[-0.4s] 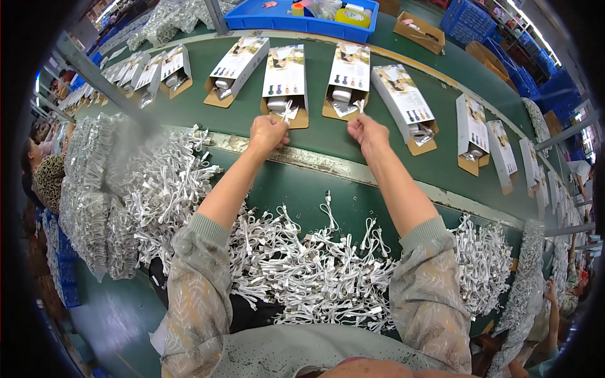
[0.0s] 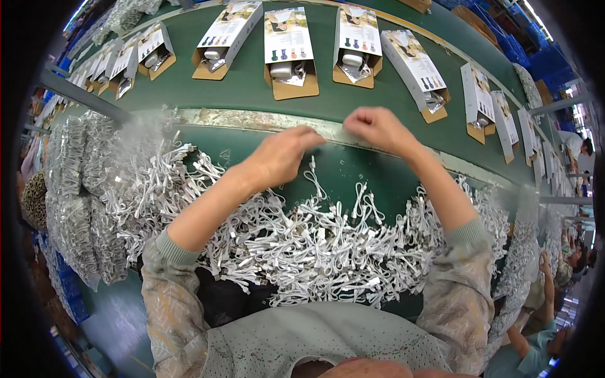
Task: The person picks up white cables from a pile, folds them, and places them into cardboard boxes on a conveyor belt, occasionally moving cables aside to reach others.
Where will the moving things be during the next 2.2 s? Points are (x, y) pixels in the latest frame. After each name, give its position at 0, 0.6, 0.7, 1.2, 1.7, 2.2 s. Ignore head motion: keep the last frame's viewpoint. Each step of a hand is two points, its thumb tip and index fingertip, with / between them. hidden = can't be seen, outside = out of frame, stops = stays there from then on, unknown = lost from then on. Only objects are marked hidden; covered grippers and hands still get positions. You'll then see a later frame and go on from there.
folded white cable: (314, 179) (271, 127) (253, 109) (236, 68) hidden hidden
folded white cable: (359, 199) (342, 140) (319, 108) (308, 62) hidden hidden
left hand: (297, 148)/(318, 138) (256, 145)/(253, 144) (240, 130)/(238, 131) (234, 80)/(231, 87) (257, 87)/(250, 76) (250, 193)/(248, 179)
right hand: (351, 125)/(351, 128) (351, 154)/(352, 159) (327, 123)/(326, 129) (318, 62)/(317, 65) (263, 168)/(253, 153) (309, 174)/(310, 170)

